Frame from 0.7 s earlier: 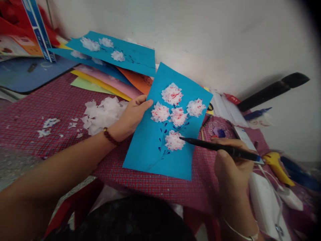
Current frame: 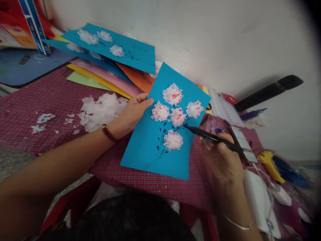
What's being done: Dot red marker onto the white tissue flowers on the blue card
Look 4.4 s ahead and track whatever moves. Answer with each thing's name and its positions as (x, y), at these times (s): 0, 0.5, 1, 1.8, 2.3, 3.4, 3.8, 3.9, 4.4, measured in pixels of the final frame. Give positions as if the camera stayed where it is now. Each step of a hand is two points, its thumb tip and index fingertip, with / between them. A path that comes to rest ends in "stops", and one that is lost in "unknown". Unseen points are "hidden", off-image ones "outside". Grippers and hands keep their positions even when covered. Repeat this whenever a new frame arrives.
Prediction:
black marker with blue end: (215, 139) (210, 144) (206, 143) (209, 144) (210, 146) (208, 140) (210, 141) (206, 142) (205, 142)
right hand: (217, 144)/(218, 137) (205, 143)/(206, 140) (204, 141)/(205, 140) (206, 142)/(206, 139) (207, 144)/(206, 142) (208, 137)/(207, 138) (209, 138)/(207, 138) (207, 138)/(205, 138) (205, 138)/(204, 139)

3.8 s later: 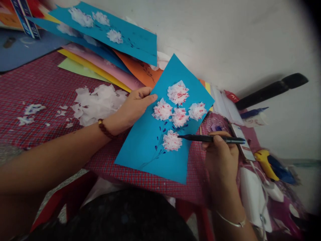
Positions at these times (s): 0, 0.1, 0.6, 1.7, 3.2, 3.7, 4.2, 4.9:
blue card with five tissue flowers: (172, 123) (172, 123) (171, 123) (170, 121) (200, 71) outside hidden (185, 107)
black marker with blue end: (212, 139) (208, 139) (206, 140) (214, 137) (250, 133) (214, 125) (223, 110) (235, 120)
left hand: (159, 98)/(158, 101) (159, 98)/(157, 101) (159, 97)/(156, 101) (158, 97)/(155, 97) (169, 99)/(168, 92) unknown
right hand: (211, 136)/(209, 136) (209, 136)/(207, 136) (207, 136)/(206, 136) (216, 134)/(214, 133) (264, 139)/(248, 130) (227, 123)/(218, 122) (224, 113)/(223, 109) (244, 118)/(234, 115)

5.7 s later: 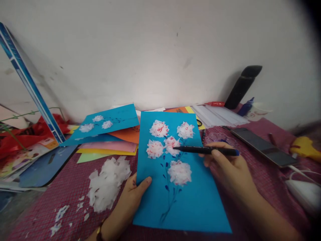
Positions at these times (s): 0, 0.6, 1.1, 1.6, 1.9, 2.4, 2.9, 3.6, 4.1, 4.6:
blue card with five tissue flowers: (173, 160) (173, 160) (176, 162) (180, 167) stops
black marker with blue end: (206, 151) (210, 150) (213, 151) (210, 151) (220, 146) (218, 152) (210, 150) (219, 150) (223, 150) (216, 154)
left hand: (154, 177)/(155, 171) (154, 177)/(157, 174) (155, 182)/(158, 180) (156, 185)/(159, 183) (157, 186)/(160, 187) (157, 186)/(160, 185) (157, 186)/(155, 195) (156, 188)/(156, 196) (157, 185)/(158, 186) (156, 184)/(159, 182)
right hand: (212, 149)/(208, 146) (217, 148)/(213, 145) (218, 157)/(214, 146) (213, 157)/(211, 146) (223, 154)/(221, 141) (223, 158)/(218, 146) (218, 158)/(213, 146) (230, 157)/(222, 145) (229, 153)/(222, 144) (222, 156)/(215, 148)

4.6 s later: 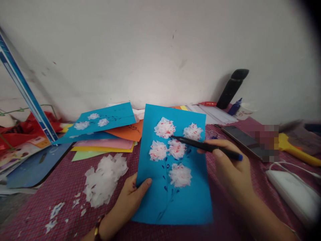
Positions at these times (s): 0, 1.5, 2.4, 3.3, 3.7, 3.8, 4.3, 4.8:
black marker with blue end: (207, 147) (214, 141) (217, 144) (209, 146) (210, 145) (210, 146) (209, 146) (212, 143)
left hand: (153, 177)/(156, 176) (154, 179)/(156, 178) (154, 178)/(155, 180) (155, 179)/(156, 180) (156, 180)/(156, 181) (156, 179)/(156, 181) (155, 180)/(155, 183) (154, 182)/(146, 196)
right hand: (212, 148)/(206, 142) (218, 146)/(214, 138) (225, 146)/(219, 139) (213, 148)/(208, 141) (213, 147)/(208, 140) (213, 147)/(209, 140) (214, 149)/(209, 141) (216, 150)/(211, 139)

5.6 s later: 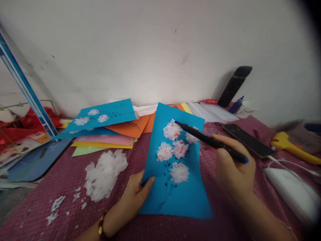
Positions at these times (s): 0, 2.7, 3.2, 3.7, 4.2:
black marker with blue end: (212, 141) (189, 155) (185, 156) (184, 156) (183, 158)
left hand: (155, 178)/(146, 191) (155, 174)/(158, 173) (154, 174)/(156, 172) stops
right hand: (214, 147)/(211, 136) (193, 158)/(188, 151) (189, 159)/(186, 152) (187, 159)/(184, 153) (187, 163)/(181, 156)

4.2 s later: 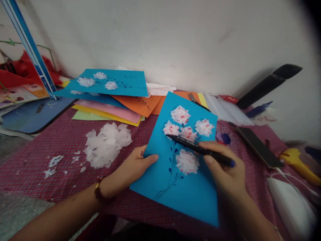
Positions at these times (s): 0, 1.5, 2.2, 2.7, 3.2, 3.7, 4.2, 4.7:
black marker with blue end: (200, 149) (196, 157) (221, 147) (223, 146) (229, 142) (217, 148) (216, 147) (219, 148)
left hand: (163, 156)/(163, 154) (162, 155)/(160, 155) (161, 158)/(161, 163) (162, 158)/(162, 162) (163, 157)/(162, 155) (163, 156)/(161, 154) (162, 158)/(159, 163) (161, 158)/(156, 166)
right hand: (203, 156)/(199, 147) (196, 163)/(190, 156) (221, 155)/(222, 144) (227, 151)/(223, 142) (232, 145)/(228, 139) (220, 150)/(215, 145) (218, 151)/(216, 144) (222, 151)/(218, 144)

